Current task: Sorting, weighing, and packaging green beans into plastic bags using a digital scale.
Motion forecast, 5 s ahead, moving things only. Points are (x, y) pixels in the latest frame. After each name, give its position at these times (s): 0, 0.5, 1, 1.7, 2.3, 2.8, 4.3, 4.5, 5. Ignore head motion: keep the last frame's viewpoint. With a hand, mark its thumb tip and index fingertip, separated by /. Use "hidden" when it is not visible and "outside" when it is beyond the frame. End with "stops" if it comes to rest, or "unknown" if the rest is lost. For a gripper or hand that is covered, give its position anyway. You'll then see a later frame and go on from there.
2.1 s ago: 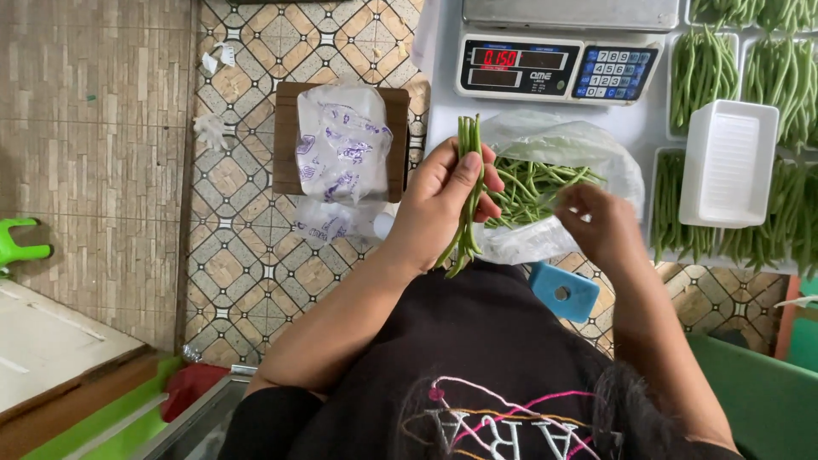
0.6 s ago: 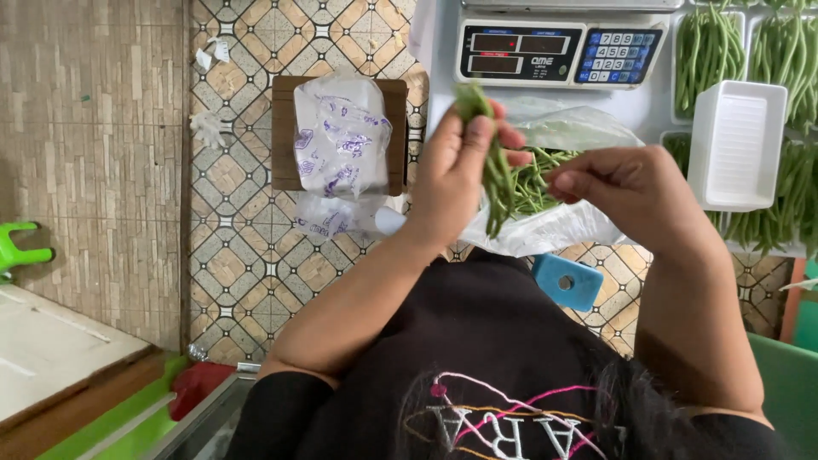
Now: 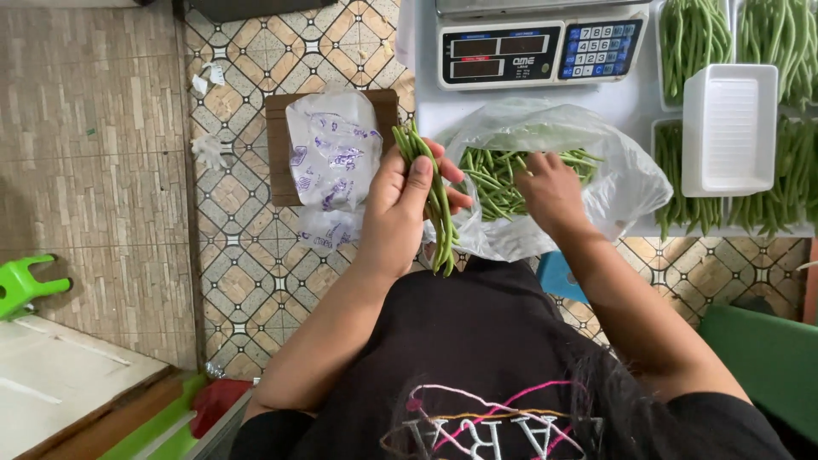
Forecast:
bunch of green beans: (433, 198) (472, 211) (476, 213) (444, 217) (478, 225) (650, 182) outside outside outside
left hand: (420, 159)/(436, 155) (472, 173)/(486, 174) (470, 185)/(485, 180) (435, 182)/(445, 180) (479, 183)/(486, 189) (673, 103)/(707, 93) outside outside outside
right hand: (523, 183)/(522, 185) (542, 215)/(543, 203) (477, 230)/(485, 226) (536, 164)/(545, 157) (535, 193)/(535, 184) (675, 73)/(682, 76) outside outside outside

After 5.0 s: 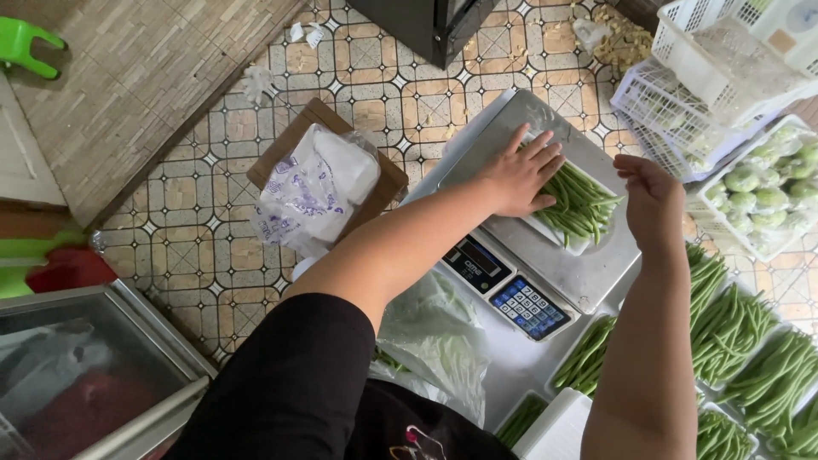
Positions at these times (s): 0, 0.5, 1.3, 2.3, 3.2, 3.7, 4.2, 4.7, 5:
bunch of green beans: (569, 201) (555, 192) (485, 220) hidden hidden hidden hidden hidden hidden
small bunch of green beans: hidden hidden hidden hidden (410, 406) (246, 312) (239, 318) (314, 372) (338, 356)
clear plastic bag of green beans: (428, 345) (428, 345) (428, 345) (438, 366) (413, 351) stops
left hand: (561, 203)/(565, 155) (544, 233)/(572, 159) (315, 312)/(328, 280) (338, 320)/(365, 307) (355, 365)/(370, 407) (228, 291)/(281, 310) (246, 297)/(278, 319) (333, 356)/(355, 356) (332, 354)/(357, 359)
right hand: (636, 182)/(618, 160) (549, 212)/(574, 157) (627, 397)/(684, 394) (458, 369)/(493, 378) (389, 411)/(392, 399) (414, 335)/(419, 321) (426, 330)/(436, 324) (378, 400)/(386, 379) (369, 374)/(383, 351)

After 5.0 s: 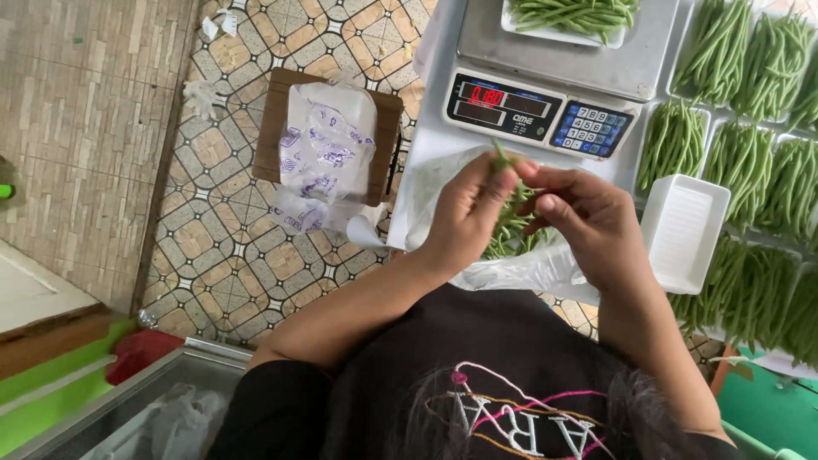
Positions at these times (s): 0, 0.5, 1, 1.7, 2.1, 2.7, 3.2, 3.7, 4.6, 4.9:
small bunch of green beans: (504, 192) (475, 187) (487, 179) (535, 200) (541, 182) (593, 54) outside outside hidden hidden
left hand: (516, 169)/(534, 169) (473, 176)/(487, 174) (480, 164)/(497, 162) (536, 183)/(556, 166) (542, 161)/(554, 170) (612, 41)/(610, 46) (574, 34)/outside (558, 49)/outside outside outside
right hand: (535, 198)/(531, 181) (503, 202)/(502, 208) (532, 216)/(542, 203) (546, 197)/(546, 181) (531, 206)/(540, 172) (606, 77)/(593, 48) outside outside outside outside

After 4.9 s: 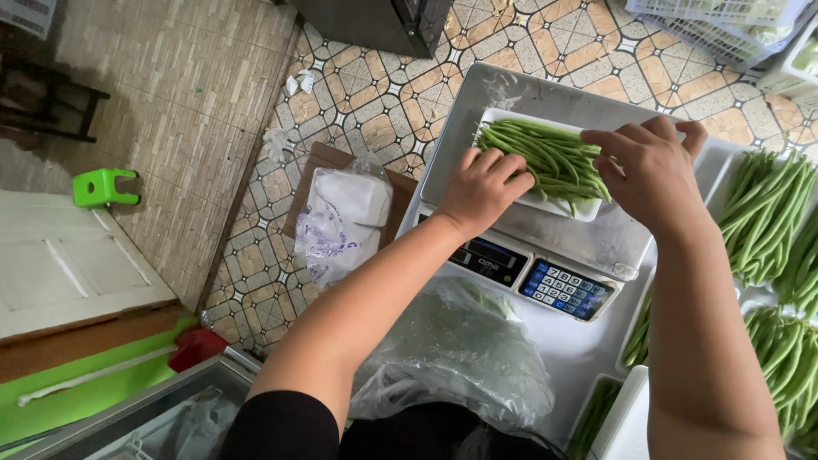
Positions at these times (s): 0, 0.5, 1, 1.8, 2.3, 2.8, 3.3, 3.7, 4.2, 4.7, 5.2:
clear plastic bag of green beans: (454, 358) (454, 358) (454, 358) (454, 358) (454, 358) (454, 359) (491, 369) (474, 357) (462, 372) (424, 382) (422, 378)
single green bean: hidden hidden hidden (724, 293) outside hidden hidden hidden hidden hidden hidden
left hand: (517, 169)/(525, 178) (512, 182)/(519, 184) (522, 187)/(521, 182) (498, 202)/(489, 192) (352, 381)/(352, 368) (340, 382)/(367, 367) (336, 398)/(369, 372) (333, 384)/(366, 354) (314, 381)/(350, 350) (314, 392)/(351, 359) (322, 386)/(329, 355)
right hand: (599, 157)/(585, 139) (608, 147)/(593, 137) (590, 137)/(592, 141) (733, 345)/(723, 350) outside (441, 402)/(440, 376) (524, 389)/(552, 403) (468, 351)/(466, 324) (406, 413)/(414, 384) (463, 322)/(459, 311) (463, 391)/(457, 388)

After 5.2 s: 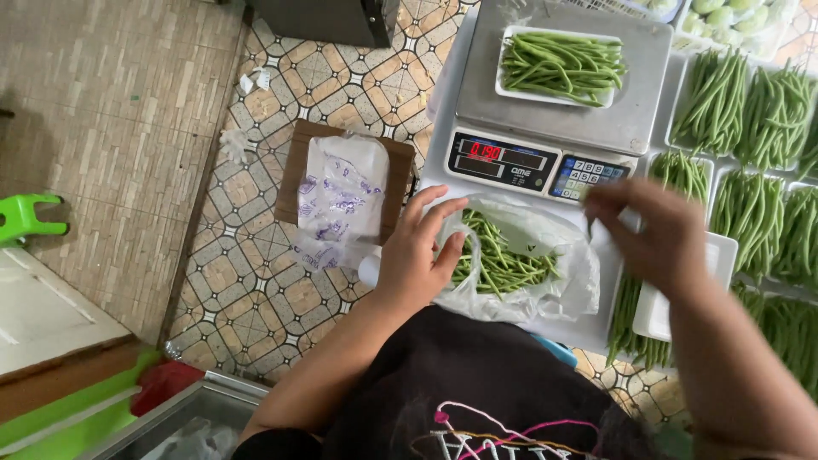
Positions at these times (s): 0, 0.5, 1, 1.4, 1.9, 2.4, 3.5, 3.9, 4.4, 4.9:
single green bean: (591, 220) (584, 49) (559, 49) (554, 40) (552, 40) (549, 41) hidden hidden hidden hidden
left hand: (462, 232)/(464, 203) (379, 268)/(375, 247) (377, 268)/(378, 251) (381, 271)/(381, 253) (383, 273)/(382, 255) (386, 270)/(385, 255) (469, 229)/(485, 219) (443, 231)/(463, 207) (426, 237)/(452, 219) (469, 248)/(499, 236)
right hand: (593, 203)/(590, 198) (582, 44)/(578, 44) (569, 38)/(566, 46) (594, 38)/(559, 41) (597, 46)/(552, 39) (616, 32)/(583, 13) (529, 301)/(521, 311) (470, 253)/(464, 251) (466, 244)/(480, 234) (561, 258)/(553, 234)

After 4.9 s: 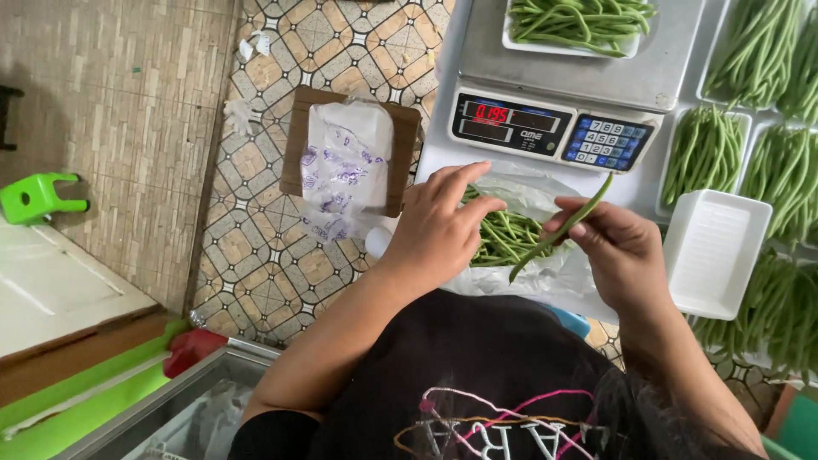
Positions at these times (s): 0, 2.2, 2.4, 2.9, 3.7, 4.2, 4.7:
clear plastic bag of green beans: (524, 240) (511, 230) (511, 230) (511, 230) (511, 230) (527, 238) (526, 244)
left hand: (467, 220)/(498, 206) (395, 240)/(409, 227) (402, 231)/(417, 219) (415, 234)/(432, 222) (424, 248)/(419, 237) (416, 246)/(441, 215) (431, 255)/(459, 200)

